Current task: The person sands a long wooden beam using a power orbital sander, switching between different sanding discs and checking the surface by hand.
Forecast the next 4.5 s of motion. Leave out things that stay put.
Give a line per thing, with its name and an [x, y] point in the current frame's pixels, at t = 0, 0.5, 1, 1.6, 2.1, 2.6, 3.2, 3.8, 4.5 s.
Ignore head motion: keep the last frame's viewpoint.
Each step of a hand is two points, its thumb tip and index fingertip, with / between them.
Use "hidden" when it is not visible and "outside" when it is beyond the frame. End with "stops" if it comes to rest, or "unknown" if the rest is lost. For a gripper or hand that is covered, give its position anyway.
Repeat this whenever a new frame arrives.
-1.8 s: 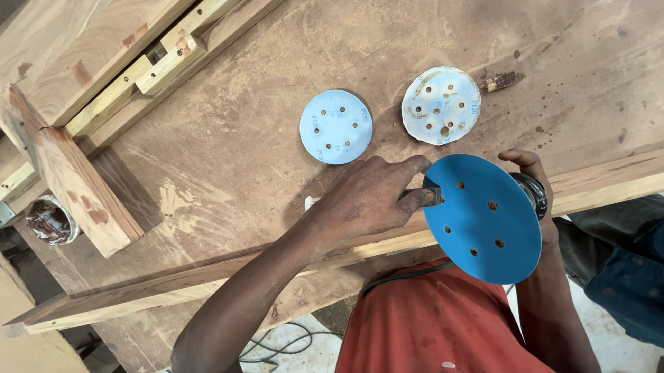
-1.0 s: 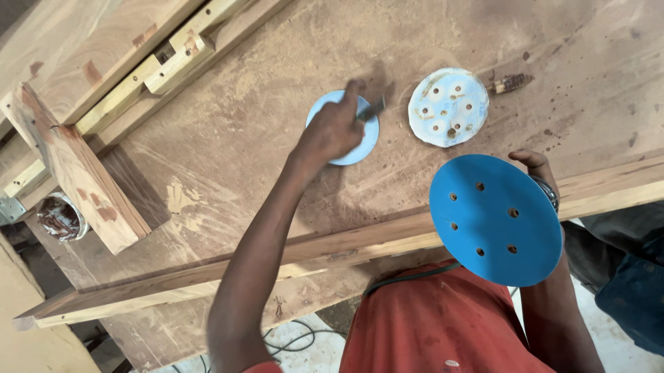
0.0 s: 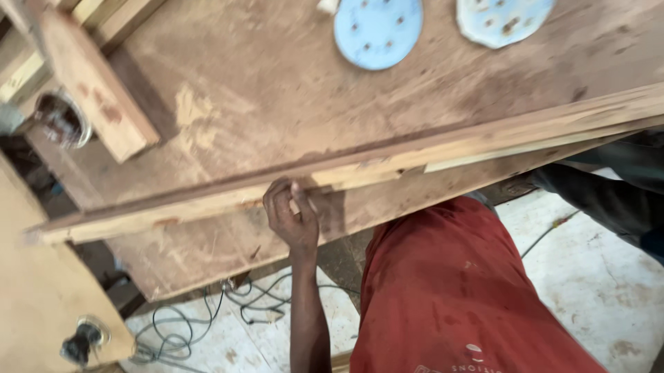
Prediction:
orbital sander with blue sanding disc: [576, 157] [508, 198] [577, 173] outside [627, 163] [533, 188] [500, 253] [481, 262] [527, 303]
long wooden beam: [368, 166] [381, 172] [434, 155] [452, 143] [433, 149] [417, 155] [409, 169] stops
left hand: [296, 186]/[296, 189] [364, 176]/[345, 166] [415, 154]/[403, 130] [416, 161]/[394, 154] [416, 161]/[392, 156] [425, 156]/[405, 138] [442, 222]/[474, 184] [423, 211]/[474, 195] [438, 299]/[500, 240]
right hand: [511, 179]/[527, 146] [491, 215]/[523, 197] [559, 175]/[604, 159] outside [607, 167]/[633, 156] [507, 208]/[543, 189] [468, 265]/[548, 270] [448, 279]/[520, 283] [553, 292]/[579, 252]

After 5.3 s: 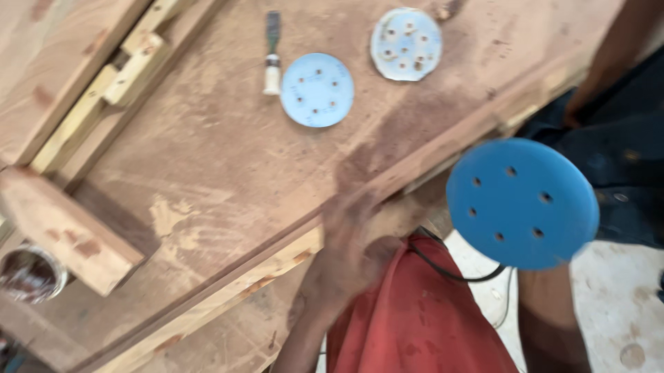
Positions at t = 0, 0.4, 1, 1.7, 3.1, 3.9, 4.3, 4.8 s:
orbital sander with blue sanding disc: [522, 204] [278, 150] [254, 160] [239, 167] [297, 99] [298, 121] [300, 115] [288, 147]
long wooden beam: [389, 181] [345, 216] [337, 220] [348, 213] [374, 197] [386, 188] [389, 185] [394, 186]
left hand: [402, 242]/[372, 193] [279, 252]/[257, 249] [305, 252]/[274, 255] [305, 252]/[277, 252] [319, 250]/[285, 241] [321, 249]/[288, 241] [317, 247]/[281, 241] [320, 249]/[287, 240]
right hand: [548, 214]/[521, 181] [290, 172]/[272, 147] [255, 170]/[244, 158] [241, 179]/[231, 173] [292, 76]/[295, 78] [290, 100]/[286, 99] [295, 95]/[289, 92] [292, 154]/[284, 136]

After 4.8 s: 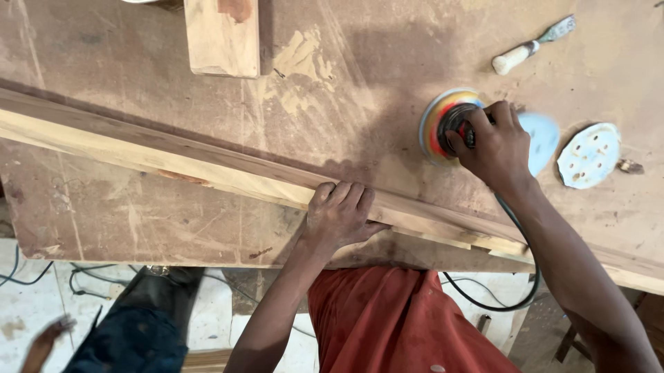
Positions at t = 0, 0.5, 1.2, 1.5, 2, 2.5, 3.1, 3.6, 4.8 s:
orbital sander with blue sanding disc: [456, 127] [545, 128] [597, 286] [602, 317] [571, 348] outside [593, 332] [525, 337] [516, 344]
long wooden beam: [446, 223] [451, 218] [417, 200] [417, 200] [417, 200] [433, 206] [478, 227] stops
left hand: [388, 227]/[364, 192] [387, 225]/[360, 191] outside/[653, 362] outside outside [436, 238]/[434, 199] [510, 317]/[502, 280] [536, 316]/[520, 300] [568, 227]/[559, 216]
right hand: [451, 135]/[469, 117] [531, 133]/[619, 97] [587, 271]/[618, 242] [580, 293]/[604, 265] [633, 365]/outside [629, 364]/outside [565, 335]/[628, 341] [495, 344]/[546, 357] [499, 355]/[532, 356]

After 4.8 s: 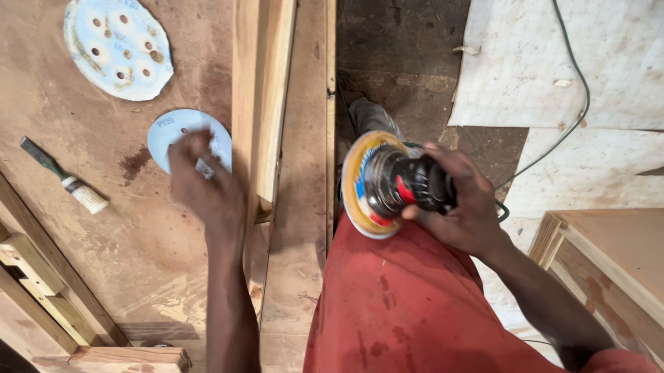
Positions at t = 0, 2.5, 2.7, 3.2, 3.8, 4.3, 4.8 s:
orbital sander with blue sanding disc: [394, 184] hidden [314, 118] [314, 131] [303, 176] [301, 175] [286, 241]
long wooden beam: [254, 202] [254, 237] [271, 200] [264, 197] [277, 198] [272, 188] [264, 189]
left hand: [202, 139]/[202, 132] [197, 301]/[194, 297] [210, 261]/[227, 262] [235, 252]/[230, 249] [252, 251]/[247, 254] [249, 260]/[244, 258] [250, 301]/[240, 296]

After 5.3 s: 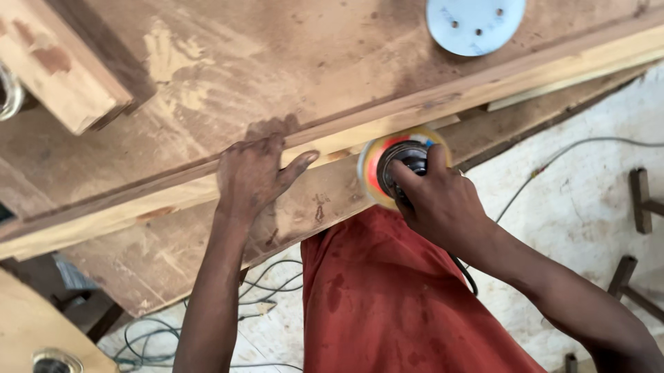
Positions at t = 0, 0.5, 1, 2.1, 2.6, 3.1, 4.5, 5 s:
orbital sander with blue sanding disc: [403, 168] [369, 179] [352, 187] [294, 206] [327, 202] [300, 201] [264, 211] [271, 208]
long wooden beam: [436, 104] [411, 111] [357, 137] [309, 153] [312, 162] [233, 188] [261, 177] [281, 165]
left hand: [315, 153]/[276, 149] [268, 163]/[239, 133] [223, 180]/[189, 158] [219, 174]/[195, 160] [155, 198]/[135, 188] [156, 196]/[137, 198] [146, 199]/[121, 173] [150, 198]/[120, 171]
right hand: [404, 196]/[397, 170] [371, 210]/[356, 186] [350, 203]/[359, 157] [295, 223]/[291, 185] [320, 209]/[335, 179] [294, 206]/[312, 186] [263, 225]/[278, 196] [267, 224]/[283, 194]

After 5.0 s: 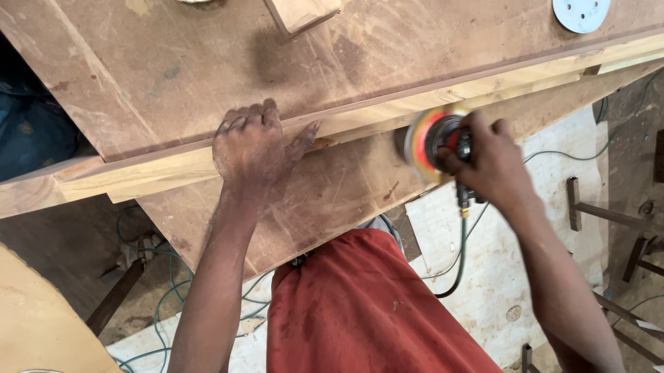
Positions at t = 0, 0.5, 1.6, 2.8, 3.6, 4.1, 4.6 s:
orbital sander with blue sanding disc: [443, 143] [400, 156] [324, 175] [340, 179] [132, 234] [280, 186] [340, 175]
long wooden beam: [524, 75] [517, 83] [480, 96] [455, 115] [391, 143] [464, 89] [509, 87]
left hand: [316, 129]/[266, 104] [314, 126]/[265, 106] [279, 136]/[226, 157] [153, 159]/[113, 184] [118, 153]/[89, 171] [75, 152]/[71, 165] [245, 139]/[200, 159]
right hand: [438, 159]/[461, 127] [398, 176]/[416, 136] [341, 200]/[328, 164] [345, 196]/[342, 140] [157, 252]/[110, 232] [292, 213]/[284, 170] [350, 196]/[342, 146]

